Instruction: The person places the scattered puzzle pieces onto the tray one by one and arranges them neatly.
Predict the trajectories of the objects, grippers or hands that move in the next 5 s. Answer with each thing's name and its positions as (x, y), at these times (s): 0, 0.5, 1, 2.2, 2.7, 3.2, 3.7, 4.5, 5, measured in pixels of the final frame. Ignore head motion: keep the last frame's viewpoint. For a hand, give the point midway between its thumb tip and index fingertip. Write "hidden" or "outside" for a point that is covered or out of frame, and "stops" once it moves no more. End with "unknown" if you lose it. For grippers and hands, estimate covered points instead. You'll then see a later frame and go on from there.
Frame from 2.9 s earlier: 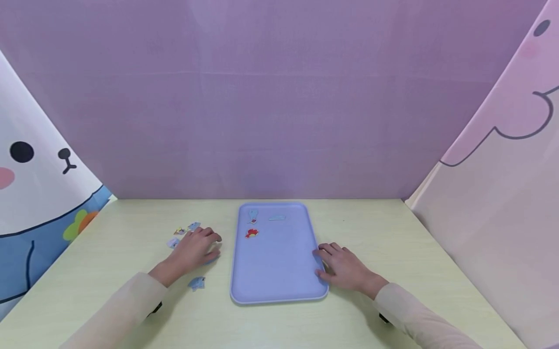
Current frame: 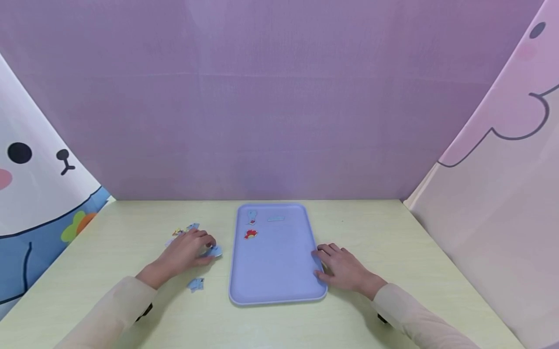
light blue puzzle piece with small mark: (215, 252) (224, 245) (237, 243) (265, 236) (273, 233) (276, 231) stops
left hand: (211, 253) (223, 246) (235, 244) (262, 236) (271, 234) (274, 231) stops

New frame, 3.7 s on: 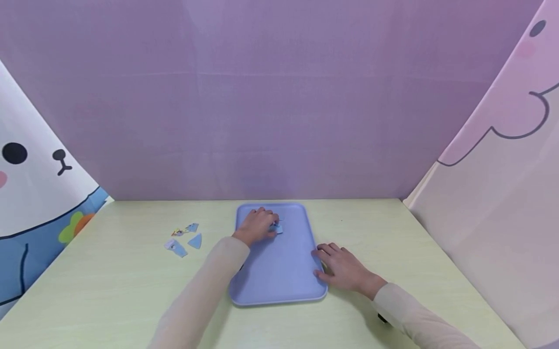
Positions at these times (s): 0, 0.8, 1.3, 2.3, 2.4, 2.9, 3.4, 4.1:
left hand: (274, 229) (275, 230) (277, 229) (261, 235) (259, 236) (246, 242) (232, 250) (210, 266)

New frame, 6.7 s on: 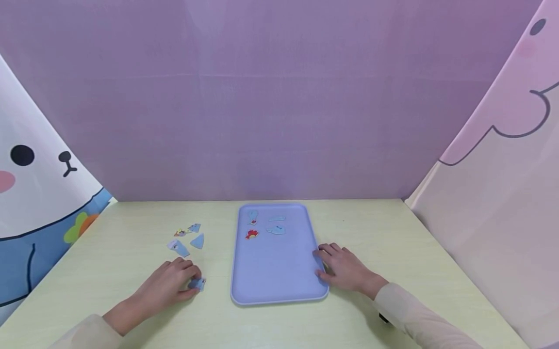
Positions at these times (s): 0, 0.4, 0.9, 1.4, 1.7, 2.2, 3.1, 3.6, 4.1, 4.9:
jagged blue puzzle piece with dark tip: (197, 284) (197, 284) (197, 284) (204, 275) (214, 269) (228, 260) (248, 248) stops
left hand: (195, 286) (196, 285) (196, 285) (202, 275) (212, 269) (227, 260) (247, 250) (248, 250) (248, 250) (234, 243)

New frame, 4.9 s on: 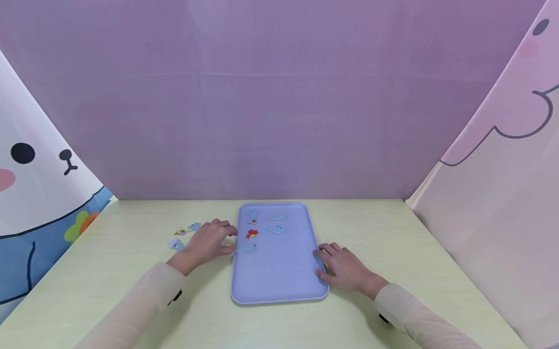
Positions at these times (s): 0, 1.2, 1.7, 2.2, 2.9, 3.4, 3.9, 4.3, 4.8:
triangular blue puzzle piece: (198, 240) (198, 240) (199, 240) (198, 240) (202, 238) (211, 238) (226, 239) (241, 242) (260, 247)
left hand: (234, 243) (201, 239) (198, 242) (199, 241) (201, 241) (210, 240) (225, 240) (241, 245) (258, 250)

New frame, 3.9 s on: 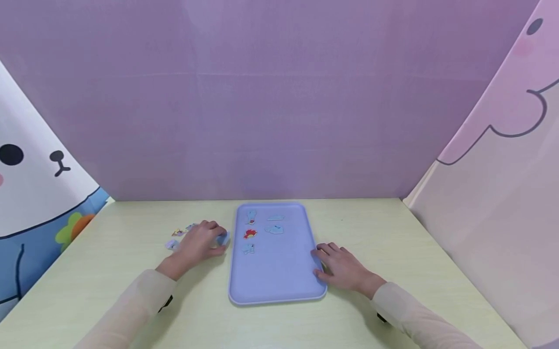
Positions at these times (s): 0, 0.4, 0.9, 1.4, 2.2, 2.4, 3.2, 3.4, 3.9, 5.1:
triangular blue puzzle piece: (224, 239) (239, 242) (258, 247) (268, 246) (273, 246) stops
left hand: (223, 241) (239, 245) (257, 251) (267, 249) (273, 249) (273, 249) (267, 249) (263, 249) (245, 250) (184, 247)

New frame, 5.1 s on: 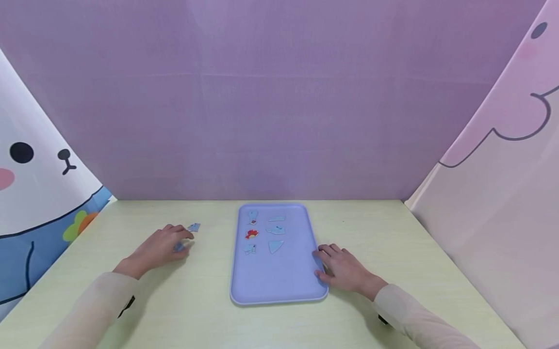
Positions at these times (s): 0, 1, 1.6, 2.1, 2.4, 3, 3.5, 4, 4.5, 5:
long blue and lilac puzzle piece: (179, 247) (179, 248) (180, 249) (180, 249) (180, 249) (185, 248) (203, 254) (224, 260) (241, 264) (252, 264)
left hand: (187, 247) (176, 248) (174, 250) (174, 251) (174, 250) (180, 251) (197, 256) (218, 262) (236, 266) (246, 266)

